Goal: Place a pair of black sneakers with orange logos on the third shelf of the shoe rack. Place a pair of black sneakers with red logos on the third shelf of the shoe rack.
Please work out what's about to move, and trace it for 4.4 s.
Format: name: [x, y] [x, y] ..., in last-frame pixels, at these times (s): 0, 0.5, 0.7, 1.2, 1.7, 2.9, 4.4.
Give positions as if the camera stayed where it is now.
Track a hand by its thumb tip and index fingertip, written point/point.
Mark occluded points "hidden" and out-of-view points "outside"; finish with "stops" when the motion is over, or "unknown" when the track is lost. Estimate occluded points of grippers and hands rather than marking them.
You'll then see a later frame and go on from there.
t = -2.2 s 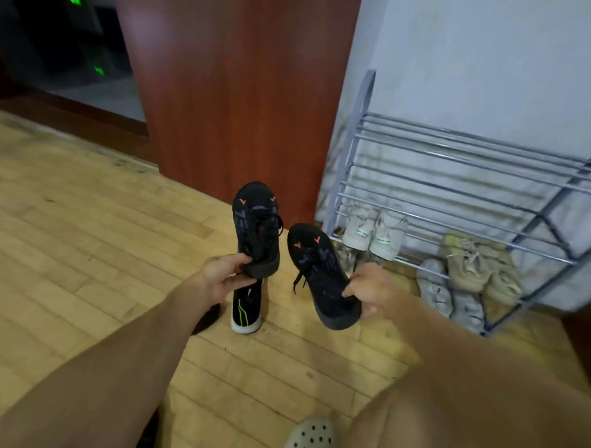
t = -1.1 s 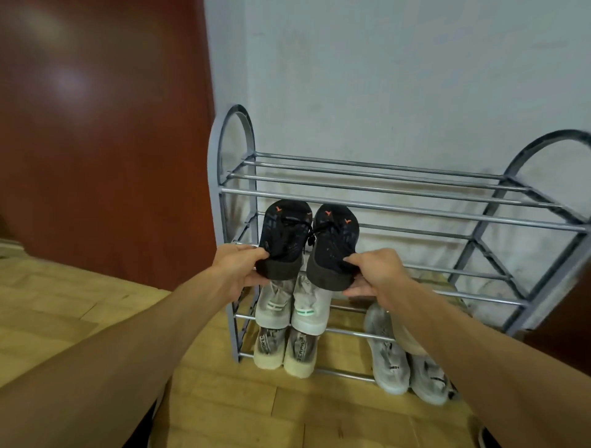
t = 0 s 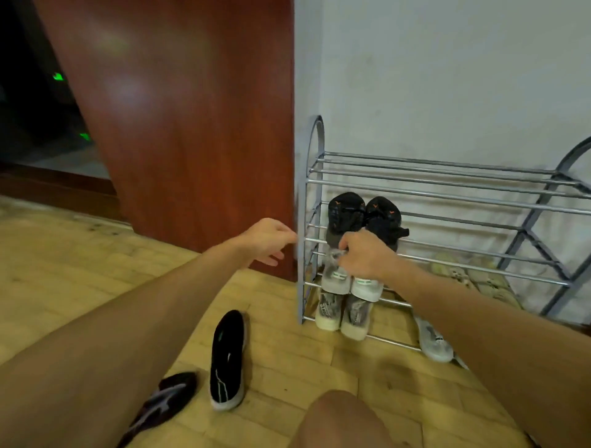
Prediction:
left hand: [297, 236]/[296, 236] [107, 411]/[110, 417] outside outside outside outside outside
right hand: [340, 258]/[343, 253] [162, 407]/[177, 414] outside outside outside outside outside

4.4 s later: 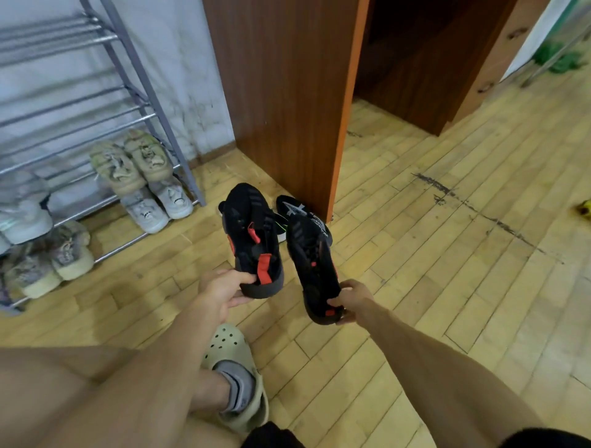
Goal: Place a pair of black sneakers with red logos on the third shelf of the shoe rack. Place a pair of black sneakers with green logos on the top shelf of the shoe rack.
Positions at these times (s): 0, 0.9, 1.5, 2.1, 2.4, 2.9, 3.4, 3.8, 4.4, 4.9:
black sneaker with red accents: [252, 239] [82, 157] [64, 120] [48, 109] stops
black sneaker with red accents: [314, 268] [108, 111] [91, 93] [104, 100] stops
black sneaker with green logo: [279, 226] [279, 226] [279, 226] [279, 226] [279, 226] [279, 226] [262, 233] [276, 246] [194, 196] outside
left hand: [257, 280]/[249, 273] [78, 184]/[76, 181] [57, 127]/[58, 130] [38, 116]/[46, 124] [79, 95]/[78, 108] [210, 193]/[205, 196] [227, 241]/[228, 238] [201, 255]/[201, 252] [148, 212]/[148, 219] outside
right hand: [328, 304]/[335, 289] [145, 138]/[149, 139] [116, 103]/[118, 106] [128, 110]/[134, 108] [162, 120]/[170, 124] [259, 192]/[258, 194] [271, 227]/[278, 210] [267, 254]/[275, 247] [192, 216]/[191, 210] outside

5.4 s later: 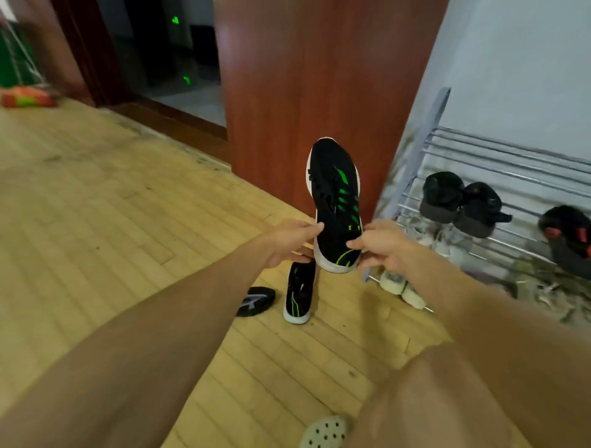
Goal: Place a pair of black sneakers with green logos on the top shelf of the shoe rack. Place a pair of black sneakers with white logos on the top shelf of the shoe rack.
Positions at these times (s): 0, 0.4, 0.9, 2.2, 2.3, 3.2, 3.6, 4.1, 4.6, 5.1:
black sneaker with green logo: [300, 289] [300, 289] [300, 287] [321, 292] [323, 287] [453, 144] [477, 139] stops
black sneaker with green logo: [335, 204] [334, 252] [335, 291] [358, 314] [361, 304] [513, 172] [534, 155] [522, 157] [521, 150] [521, 150]
left hand: [325, 226]/[326, 237] [290, 274]/[291, 280] [290, 309]/[290, 314] [320, 311]/[315, 312] [323, 299]/[318, 302] [438, 162]/[429, 160] [467, 142]/[457, 141] [464, 145]/[459, 154] [409, 167]/[403, 163] [250, 262]/[254, 259]
right hand: [347, 248]/[348, 241] [342, 279]/[341, 273] [343, 310]/[343, 305] [373, 325]/[375, 324] [378, 316]/[383, 316] [541, 211]/[542, 204] [551, 168]/[557, 169] [538, 159]/[535, 172] [429, 186]/[425, 184] [308, 271]/[298, 269]

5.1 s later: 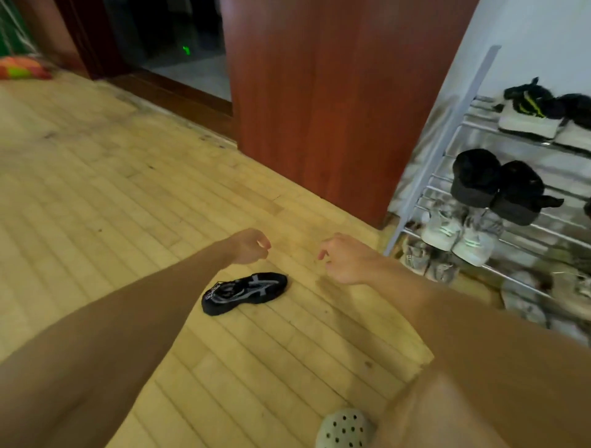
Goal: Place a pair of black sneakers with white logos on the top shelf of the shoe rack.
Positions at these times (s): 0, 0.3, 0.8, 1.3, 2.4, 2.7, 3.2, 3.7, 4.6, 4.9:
black sneaker with white logo: [245, 292] [245, 292] [250, 292] [271, 309] outside outside outside outside outside outside
left hand: [265, 251]/[269, 247] [240, 282]/[240, 281] [246, 296]/[232, 290] [261, 329]/[261, 323] outside/[588, 242] outside outside outside outside outside
right hand: [331, 262]/[319, 259] [301, 291]/[291, 285] [316, 342]/[310, 335] [325, 351]/[319, 341] outside outside outside outside outside outside

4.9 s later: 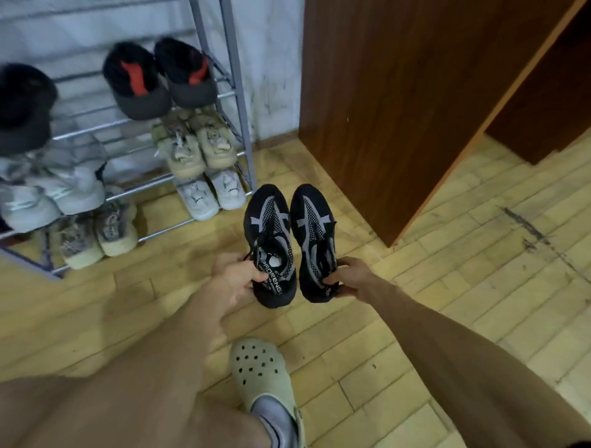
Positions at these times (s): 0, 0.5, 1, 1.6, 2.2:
black sneaker with white logo: [270, 245] outside outside outside outside
black sneaker with white logo: [314, 242] [256, 34] outside outside outside
left hand: [268, 280]/[267, 263] [121, 92]/[108, 46] outside outside outside
right hand: [323, 283]/[327, 267] [282, 121]/[285, 99] outside outside outside

